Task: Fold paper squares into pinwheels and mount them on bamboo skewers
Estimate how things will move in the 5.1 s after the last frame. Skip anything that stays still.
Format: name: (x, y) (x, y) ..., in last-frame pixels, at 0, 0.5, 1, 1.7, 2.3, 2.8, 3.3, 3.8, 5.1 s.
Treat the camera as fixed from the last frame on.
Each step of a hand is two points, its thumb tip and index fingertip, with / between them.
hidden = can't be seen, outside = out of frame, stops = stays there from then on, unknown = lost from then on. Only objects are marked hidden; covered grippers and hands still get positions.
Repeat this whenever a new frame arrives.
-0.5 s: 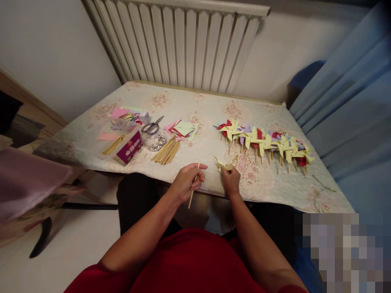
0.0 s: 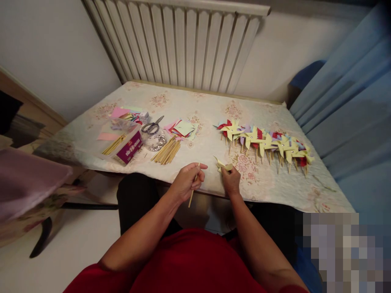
yellow paper pinwheel: (223, 166) (223, 166) (228, 165) (199, 180) (197, 180) (199, 180) (199, 179) (198, 179) (195, 179)
left hand: (203, 167)/(206, 168) (204, 169)/(208, 167) (204, 169)/(201, 169) (201, 178)/(195, 175) (199, 184)/(197, 176) stops
right hand: (223, 168)/(223, 170) (223, 168)/(223, 169) (227, 167)/(228, 164) (204, 180)/(205, 185) (204, 182)/(200, 181) (206, 181)/(202, 180) (206, 180)/(202, 179) (206, 180)/(201, 180) (203, 180)/(199, 181)

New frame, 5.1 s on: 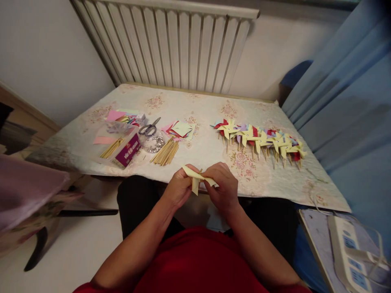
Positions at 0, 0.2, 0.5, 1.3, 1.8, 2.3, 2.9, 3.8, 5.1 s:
yellow paper pinwheel: (197, 177) (197, 177) (197, 177) (201, 174) (202, 173) (204, 173) (209, 172) (201, 168) (193, 145)
bamboo skewer: hidden hidden hidden hidden hidden hidden hidden (191, 186) (194, 158)
left hand: (201, 179)/(197, 174) (200, 180)/(197, 175) (200, 180)/(197, 175) (200, 177)/(196, 177) (200, 178)/(198, 177) (197, 173)/(198, 178) (201, 183)/(198, 183) (198, 180)/(194, 180) (195, 154)/(194, 154)
right hand: (205, 177)/(201, 178) (205, 177)/(201, 179) (205, 177)/(201, 178) (203, 176)/(205, 178) (203, 175)/(205, 171) (206, 174)/(208, 169) (209, 174)/(211, 170) (215, 166)/(215, 166) (195, 166)/(194, 166)

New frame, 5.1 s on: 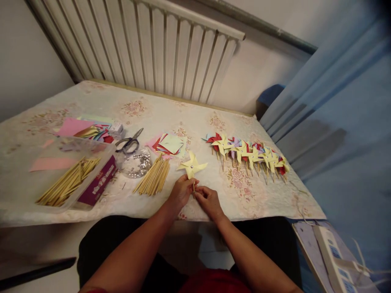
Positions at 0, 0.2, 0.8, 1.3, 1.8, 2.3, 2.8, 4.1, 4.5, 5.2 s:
yellow paper pinwheel: (192, 167) (193, 166) (194, 167) (193, 167) (193, 166) (193, 165) (195, 165) (227, 163) (237, 166) (230, 165)
bamboo skewer: (194, 184) (194, 184) (195, 185) (194, 185) (194, 184) (195, 184) (197, 184) (228, 179) (238, 181) (234, 181)
right hand: (196, 193)/(193, 192) (194, 193)/(193, 193) (195, 191)/(195, 194) (195, 191)/(194, 194) (195, 193)/(194, 193) (196, 192)/(195, 193) (197, 191)/(196, 192) (229, 188)/(226, 188) (240, 188)/(237, 188) (238, 190)/(236, 189)

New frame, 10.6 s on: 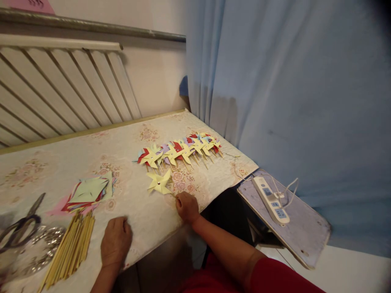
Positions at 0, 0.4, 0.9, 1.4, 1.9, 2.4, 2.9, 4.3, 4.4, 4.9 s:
yellow paper pinwheel: (159, 183) (160, 182) (196, 158) (214, 146) (213, 146) (213, 146) (213, 145) (214, 151) stops
bamboo skewer: (173, 194) (173, 193) (203, 172) (220, 159) stops
left hand: (126, 221)/(127, 218) (126, 222)/(127, 218) (126, 222)/(127, 218) (125, 221)/(126, 219) (125, 221)/(126, 219) (126, 222)/(126, 219) (126, 221)/(127, 219) (125, 227)/(128, 225) stops
right hand: (178, 199)/(178, 201) (179, 199)/(177, 200) (208, 179)/(205, 179) (222, 165)/(220, 166) (222, 164)/(220, 165) (222, 165)/(221, 165) (222, 165)/(221, 165) (224, 173)/(223, 171) (223, 174)/(222, 173) (209, 185)/(209, 182)

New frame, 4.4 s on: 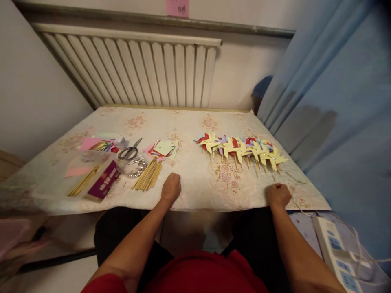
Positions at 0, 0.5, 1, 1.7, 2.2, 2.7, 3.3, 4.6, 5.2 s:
left hand: (178, 181)/(180, 181) (177, 182)/(180, 181) (177, 181)/(179, 183) (177, 180)/(179, 183) (175, 179)/(178, 181) (171, 175)/(173, 177) stops
right hand: (274, 187)/(273, 185) (255, 189)/(254, 186) (234, 189)/(234, 187) (215, 188)/(216, 185) (169, 160)/(171, 161) (166, 157)/(164, 152) (163, 158)/(161, 153) (164, 157)/(162, 152) (160, 154)/(162, 151)

